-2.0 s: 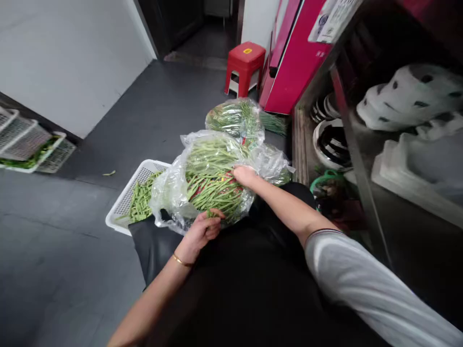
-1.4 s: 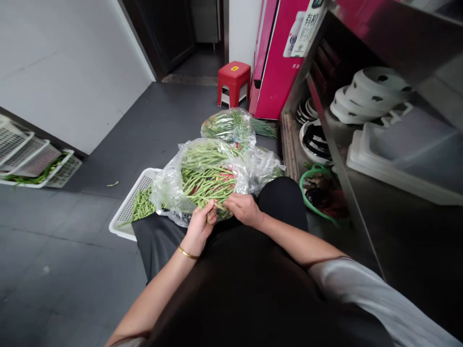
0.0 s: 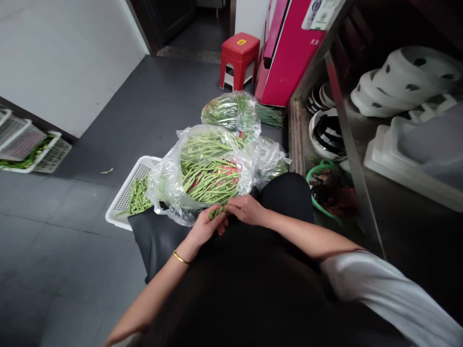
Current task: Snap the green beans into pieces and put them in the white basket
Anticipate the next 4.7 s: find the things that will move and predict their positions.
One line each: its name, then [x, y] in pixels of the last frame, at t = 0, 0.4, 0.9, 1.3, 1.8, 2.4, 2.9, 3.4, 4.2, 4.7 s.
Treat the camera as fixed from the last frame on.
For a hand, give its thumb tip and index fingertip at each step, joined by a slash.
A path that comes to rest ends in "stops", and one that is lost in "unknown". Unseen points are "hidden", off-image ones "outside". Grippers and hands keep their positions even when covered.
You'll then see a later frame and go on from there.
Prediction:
handful of snapped green bean pieces: [215, 213] [208, 207] [212, 211] [210, 213] [211, 225] [210, 217] [216, 212] [207, 212] [214, 220] [205, 216]
long green bean: hidden hidden [219, 199] [214, 202] [212, 213] [219, 203] [224, 205] hidden hidden hidden
left hand: [227, 213]/[225, 218] [223, 208]/[215, 212] [220, 196]/[222, 197] [217, 202]/[216, 199] [215, 209]/[212, 213] [219, 204]/[219, 207] [230, 216]/[224, 217] [217, 206]/[216, 205] [227, 218]/[227, 208] [207, 199]/[209, 207]
right hand: [224, 208]/[232, 216] [220, 186]/[222, 183] [227, 208]/[229, 205] [245, 181]/[239, 196] [210, 224]/[214, 220] [215, 209]/[218, 207] [227, 204]/[229, 206] [216, 177]/[220, 176] [228, 225]/[226, 220] [216, 214]/[218, 214]

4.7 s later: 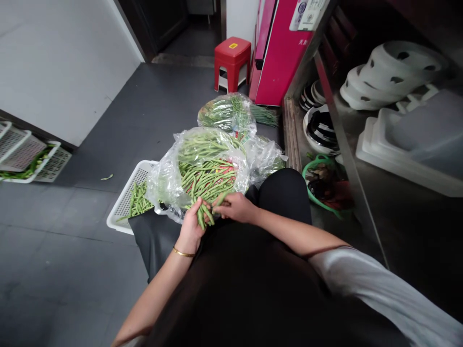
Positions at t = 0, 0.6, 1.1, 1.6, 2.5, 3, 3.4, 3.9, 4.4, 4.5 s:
handful of snapped green bean pieces: [203, 214] [212, 212] [207, 220] [202, 221] [210, 220] [207, 203] [208, 208] [139, 206] hidden hidden
long green bean: hidden hidden hidden hidden [224, 191] [215, 202] [216, 205] hidden hidden hidden
left hand: [204, 197]/[207, 205] [224, 213]/[219, 209] [220, 217]/[218, 215] [210, 215]/[210, 214] [223, 214]/[223, 210] [218, 201]/[211, 195] [217, 204]/[213, 197] [150, 194]/[143, 194] [112, 187]/[105, 183] [117, 195]/[120, 187]
right hand: [213, 210]/[216, 210] [222, 204]/[227, 203] [221, 201]/[228, 208] unknown

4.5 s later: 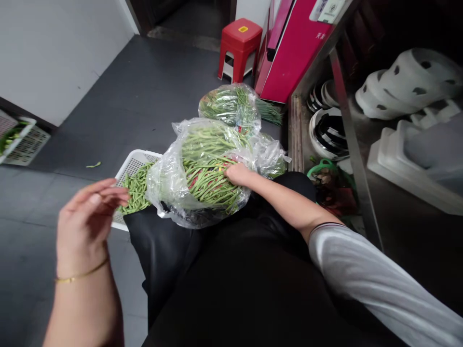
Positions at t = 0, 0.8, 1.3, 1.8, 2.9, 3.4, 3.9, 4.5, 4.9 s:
handful of snapped green bean pieces: hidden hidden hidden [212, 201] [198, 209] [205, 205] [211, 215] [214, 222] [210, 208]
long green bean: hidden [212, 192] [231, 198] [223, 194] hidden hidden hidden hidden hidden
long green bean: hidden hidden hidden hidden hidden [211, 194] [220, 202] stops
left hand: [112, 197]/[116, 187] [223, 196]/[222, 197] [234, 216]/[236, 211] [224, 200]/[217, 203] [212, 213]/[209, 212] [221, 200]/[215, 201] [224, 208]/[224, 208] [224, 211]/[225, 215] [224, 205]/[220, 210]
right hand: [230, 175]/[229, 176] [232, 206]/[236, 205] [231, 200]/[231, 204] [225, 204]/[227, 201] unknown

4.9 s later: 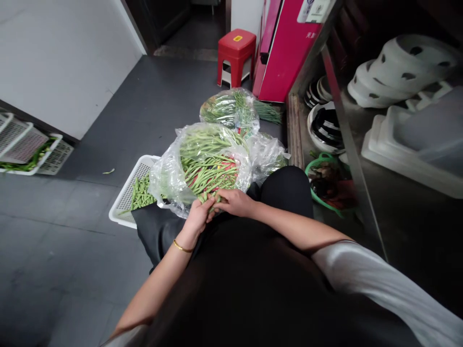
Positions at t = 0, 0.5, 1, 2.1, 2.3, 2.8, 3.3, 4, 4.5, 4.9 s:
handful of snapped green bean pieces: [205, 200] [204, 203] [195, 201] [210, 199] [211, 205] [213, 212] [207, 206] [191, 201] [199, 205] [207, 204]
long green bean: hidden hidden hidden [214, 175] [229, 179] [223, 194] [217, 194] hidden hidden hidden
left hand: [217, 196]/[214, 202] [210, 196]/[212, 202] [207, 198]/[205, 197] [224, 198]/[221, 193] [225, 204]/[225, 200] [225, 201]/[221, 208] [220, 204]/[214, 205] [196, 197]/[197, 190] [208, 195]/[205, 199] [212, 189]/[215, 189]
right hand: [215, 204]/[219, 202] [224, 178]/[220, 182] [227, 176]/[226, 178] [230, 204]/[232, 211] [229, 199]/[227, 199] [228, 189]/[230, 190] [223, 194]/[225, 190] [224, 184]/[223, 183] unknown

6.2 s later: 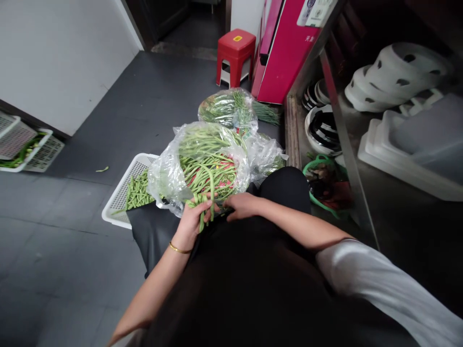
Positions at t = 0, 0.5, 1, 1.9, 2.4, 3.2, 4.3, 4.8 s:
handful of snapped green bean pieces: [202, 208] [207, 215] [202, 202] [191, 211] [206, 210] [206, 211] [217, 212] [141, 209]
long green bean: [211, 187] [215, 194] [213, 202] hidden hidden hidden hidden hidden
left hand: [214, 201]/[216, 197] [214, 208]/[217, 210] [216, 196]/[209, 199] [196, 205]/[197, 206] [214, 200]/[214, 197] [218, 202]/[217, 196] [226, 226]/[229, 207] [156, 203]/[157, 180]
right hand: [227, 218]/[226, 214] [210, 197]/[215, 196] [215, 212]/[218, 207] [226, 173]/[224, 172] [229, 178]/[230, 179] [223, 184]/[224, 188] [229, 221]/[235, 223] [222, 172]/[221, 182]

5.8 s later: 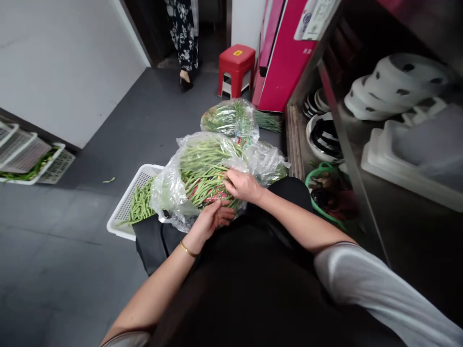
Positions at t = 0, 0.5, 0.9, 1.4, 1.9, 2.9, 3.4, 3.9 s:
handful of snapped green bean pieces: hidden [221, 209] [214, 218] [219, 228] [208, 218] [204, 218] [216, 229] [212, 227]
long green bean: hidden hidden hidden hidden hidden [203, 205] [223, 207] [217, 210]
left hand: [224, 201]/[231, 204] [225, 213]/[230, 216] [212, 203]/[215, 211] [226, 216]/[225, 226] [221, 215]/[221, 210] [215, 208]/[214, 206] [223, 216]/[226, 220] [218, 209]/[215, 215]
right hand: [224, 183]/[226, 183] [234, 219]/[230, 214] [227, 210]/[222, 207] [222, 219]/[229, 226] [229, 182]/[228, 182] [217, 225]/[223, 225] [221, 195]/[223, 200] [212, 221]/[221, 225]

